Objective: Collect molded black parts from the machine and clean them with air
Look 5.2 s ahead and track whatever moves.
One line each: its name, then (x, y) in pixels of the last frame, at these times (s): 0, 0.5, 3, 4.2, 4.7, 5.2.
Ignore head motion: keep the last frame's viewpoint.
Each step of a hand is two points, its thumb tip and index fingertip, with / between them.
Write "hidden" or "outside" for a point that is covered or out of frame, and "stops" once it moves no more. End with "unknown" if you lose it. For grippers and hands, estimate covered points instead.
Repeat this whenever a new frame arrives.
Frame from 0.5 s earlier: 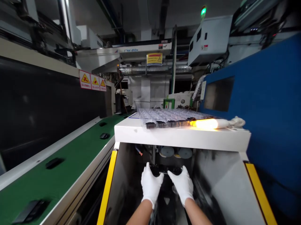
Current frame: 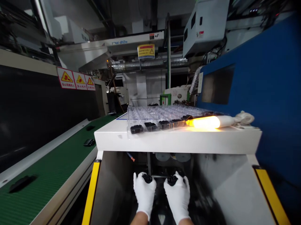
black molded part: outside outside outside outside outside (129, 185)
black molded part: (21, 184) (21, 184) (21, 184) (106, 222) (172, 180) (170, 180)

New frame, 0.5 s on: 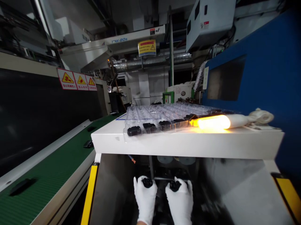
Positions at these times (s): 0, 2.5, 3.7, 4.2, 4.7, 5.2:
black molded part: outside outside outside outside (129, 191) (148, 182)
black molded part: (22, 186) (22, 186) outside (175, 185) (173, 185) (175, 183)

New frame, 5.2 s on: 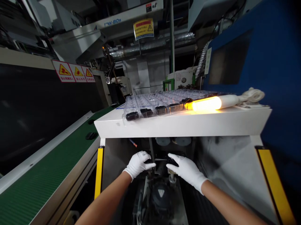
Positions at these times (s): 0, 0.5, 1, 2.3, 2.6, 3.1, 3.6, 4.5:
left hand: (156, 165)/(151, 160) (154, 156)/(153, 157) (151, 156)/(149, 155) (152, 157)/(148, 159) (152, 158)/(148, 156) (155, 156)/(151, 156) (156, 157)/(151, 157) outside
right hand: (168, 165)/(168, 155) (166, 158)/(169, 154) (166, 158)/(170, 153) (173, 170)/(171, 165) (186, 174)/(184, 168) (170, 158)/(176, 151) (169, 156)/(173, 148) (146, 161)/(155, 151)

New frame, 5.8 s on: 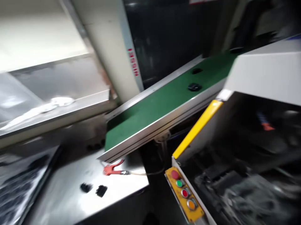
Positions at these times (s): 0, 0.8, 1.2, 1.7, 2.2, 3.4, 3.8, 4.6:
black molded part: (86, 187) (86, 187) (83, 195) (63, 214) outside outside outside outside

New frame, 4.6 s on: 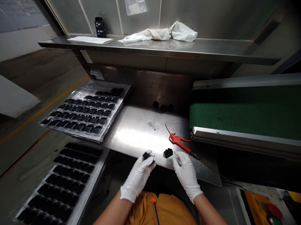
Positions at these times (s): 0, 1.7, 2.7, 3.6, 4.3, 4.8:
red air blow gun: (176, 140) (176, 140) (176, 140) (178, 139) (182, 166) (186, 193)
black molded part: (148, 157) (143, 142) stops
black molded part: (168, 153) (179, 165) (175, 170) (157, 172) (152, 182) (156, 189)
left hand: (153, 159)/(151, 152) (142, 138)/(138, 134) (175, 179)/(178, 166) (169, 183)/(159, 168) (155, 171)/(156, 173) (161, 180)/(161, 184)
right hand: (174, 159)/(172, 153) (171, 175)/(172, 155) (181, 151)/(181, 140) (183, 146)/(185, 141) unknown

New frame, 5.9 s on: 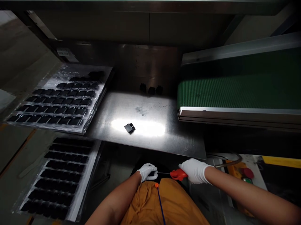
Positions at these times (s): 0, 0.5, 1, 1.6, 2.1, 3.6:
black molded part: (152, 174) (155, 174) (153, 171) (150, 169) (149, 167) (149, 166)
left hand: (158, 166)/(158, 168) (158, 178)/(156, 174) unknown

